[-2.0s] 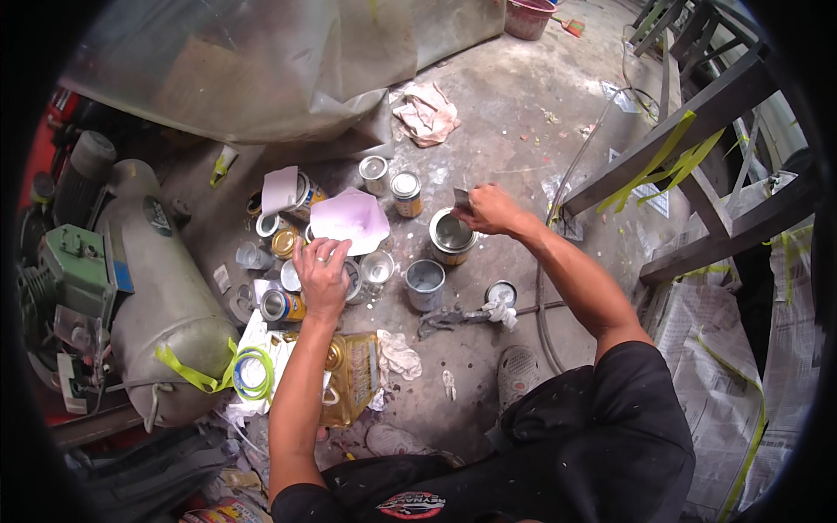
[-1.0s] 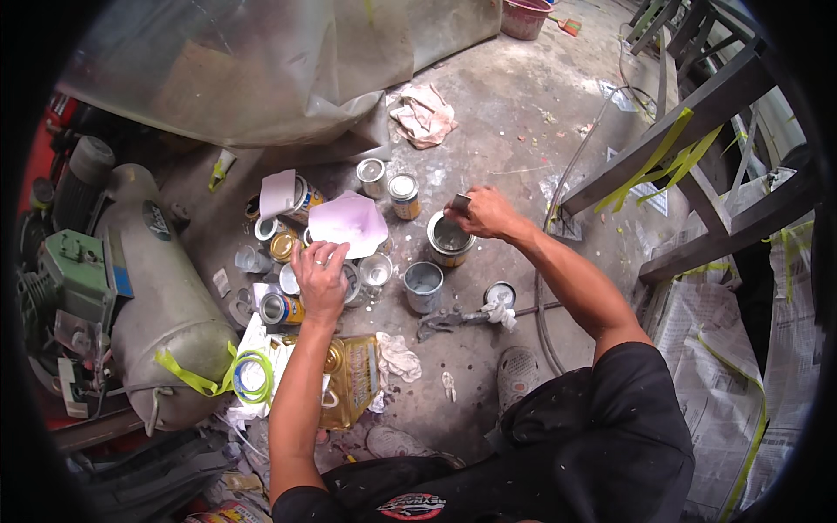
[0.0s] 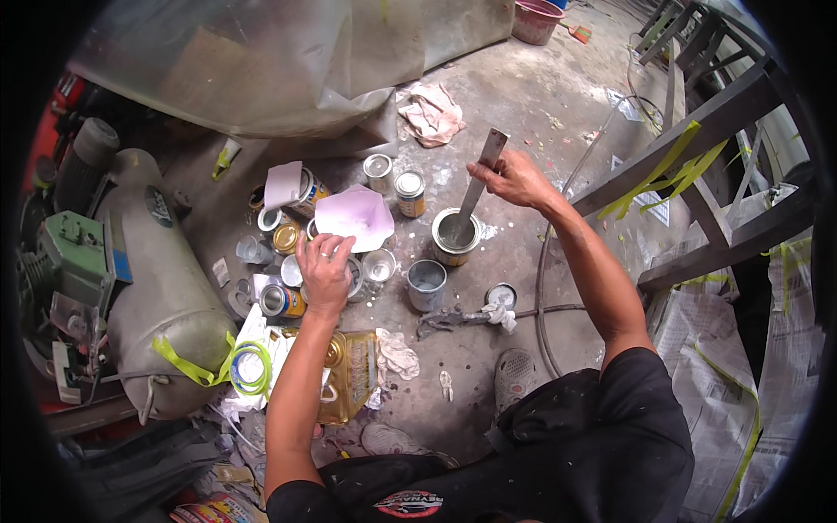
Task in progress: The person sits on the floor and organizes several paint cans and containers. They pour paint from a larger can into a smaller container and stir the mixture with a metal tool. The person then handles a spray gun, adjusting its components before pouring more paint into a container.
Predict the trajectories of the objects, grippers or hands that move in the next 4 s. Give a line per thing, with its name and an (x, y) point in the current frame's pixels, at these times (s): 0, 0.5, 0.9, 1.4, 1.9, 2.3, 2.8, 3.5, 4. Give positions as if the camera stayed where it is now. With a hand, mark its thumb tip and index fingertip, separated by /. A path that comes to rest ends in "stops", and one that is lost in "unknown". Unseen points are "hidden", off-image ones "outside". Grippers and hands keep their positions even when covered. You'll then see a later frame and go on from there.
flat metal stirring stick: (476, 186) (466, 194) (469, 185) (488, 179) (468, 187) (405, 198) (407, 192) stops
pale pink paper sheet: (354, 217) (354, 217) (318, 212) (350, 211) (353, 216) stops
spray gun with metal cup: (441, 316) (441, 316) (441, 316) (441, 316) (441, 316) (441, 316) (441, 316) (433, 299) (430, 303)
left hand: (338, 260)/(351, 238) (338, 259)/(351, 238) (316, 241)/(312, 233) (335, 216)/(327, 208) (354, 226)/(327, 215) (363, 226)/(321, 210) (365, 222)/(309, 200) (450, 300)/(395, 283) (444, 299)/(411, 278)
right hand: (468, 169)/(487, 181) (454, 190)/(474, 195) (463, 169)/(484, 182) (488, 154)/(504, 174) (464, 185)/(445, 156) (416, 225)/(400, 203) (421, 226)/(405, 190) (486, 317)/(488, 315) (475, 340)/(475, 329)

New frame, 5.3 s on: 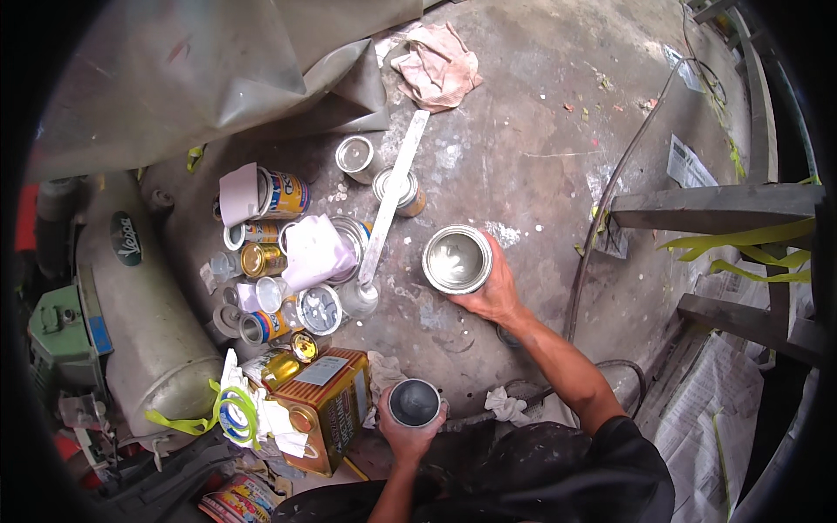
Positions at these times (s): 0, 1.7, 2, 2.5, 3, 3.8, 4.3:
open paint can with orange label: (458, 260) (439, 350) (439, 358) (443, 364) (444, 358) (436, 286) (436, 286)
spray gun with metal cup: (415, 404) (418, 408) (420, 408) (425, 409) (426, 408) (428, 406) (569, 324)
right hand: (448, 294)/(483, 230) (434, 374)/(473, 305) (434, 380)/(474, 314) (439, 380)/(478, 319) (441, 377)/(481, 311) (468, 365)/(479, 309) (510, 377)/(515, 360)

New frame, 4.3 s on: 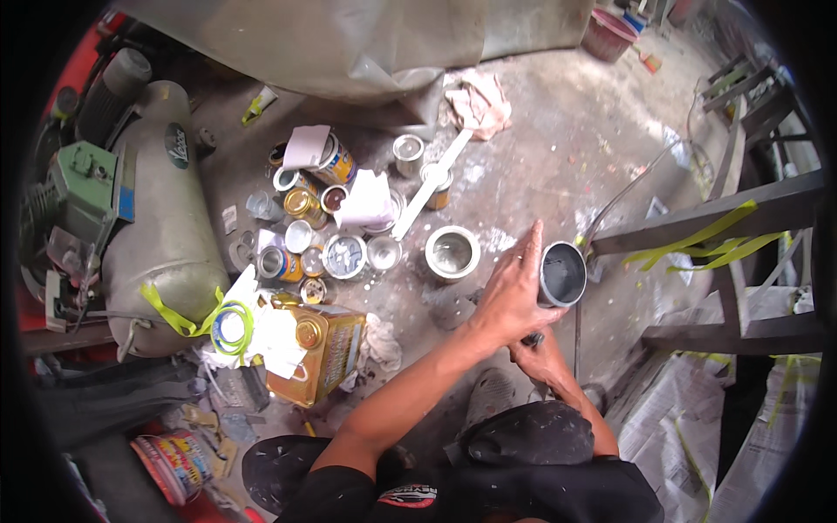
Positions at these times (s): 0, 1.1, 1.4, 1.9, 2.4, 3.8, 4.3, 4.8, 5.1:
spray gun with metal cup: (556, 285) (661, 144) (641, 145) (632, 139) (624, 138) stops
left hand: (564, 299)/(543, 227) (592, 250)/(606, 251) (577, 253)/(589, 262) (566, 259)/(583, 259) (555, 253)/(569, 259) (556, 254)/(576, 258) (556, 255)/(574, 256) stops
right hand: (501, 336)/(506, 328) (640, 146)/(618, 173) (620, 143)/(595, 176) (616, 137)/(591, 173) (608, 135)/(578, 168) (627, 147)/(577, 184) stops

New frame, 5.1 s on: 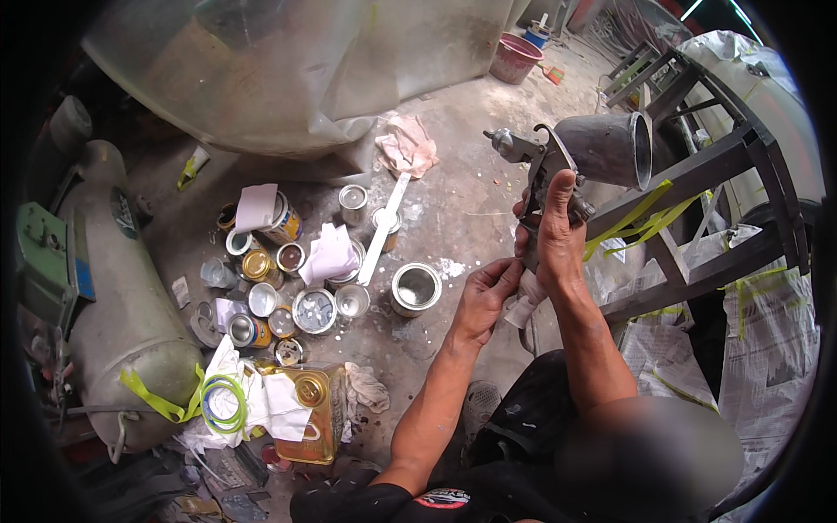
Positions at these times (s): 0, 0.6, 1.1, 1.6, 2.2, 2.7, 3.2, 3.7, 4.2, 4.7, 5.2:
right hand: (569, 171)/(526, 211) (563, 172)/(526, 209) (547, 171)/(522, 213) (515, 183)/(514, 203) (520, 179)/(513, 206) (524, 178)/(512, 209) (534, 173)/(517, 206) (566, 172)/(522, 211) (540, 176)/(514, 205) (534, 176)/(520, 211) (554, 173)/(523, 211)

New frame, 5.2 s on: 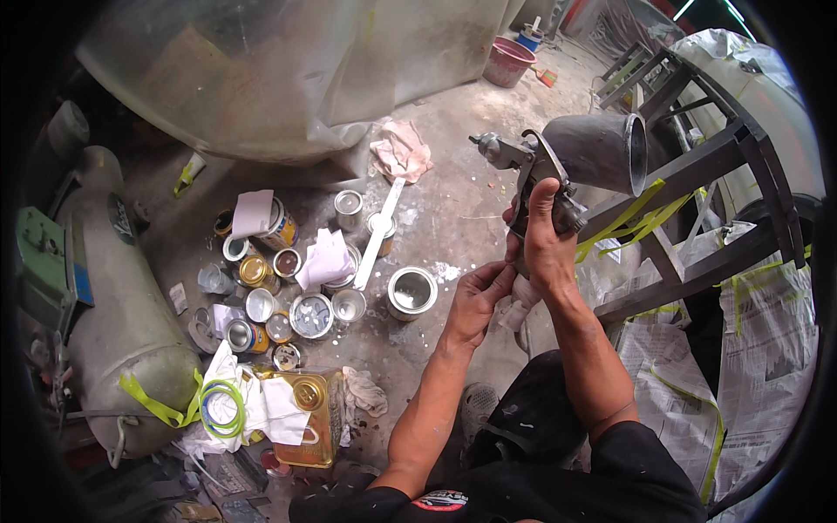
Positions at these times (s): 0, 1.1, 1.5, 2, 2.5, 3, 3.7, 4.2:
spray gun with metal cup: (548, 165) (527, 165) (541, 164) (547, 166) (541, 166) (536, 168) (498, 198) (426, 188)
left hand: (508, 272)/(519, 266) (503, 270)/(515, 264) (507, 272)/(520, 271) (507, 274)/(520, 268) (506, 274)/(520, 268) (508, 273)/(521, 270) (487, 246)/(417, 177) (478, 184)/(430, 146)
right hand: (545, 175)/(515, 213) (507, 184)/(490, 210) (534, 174)/(509, 213) (552, 173)/(512, 211) (563, 180)/(508, 210) (561, 179)/(509, 216) (480, 238)/(493, 236) (441, 277)/(450, 258)

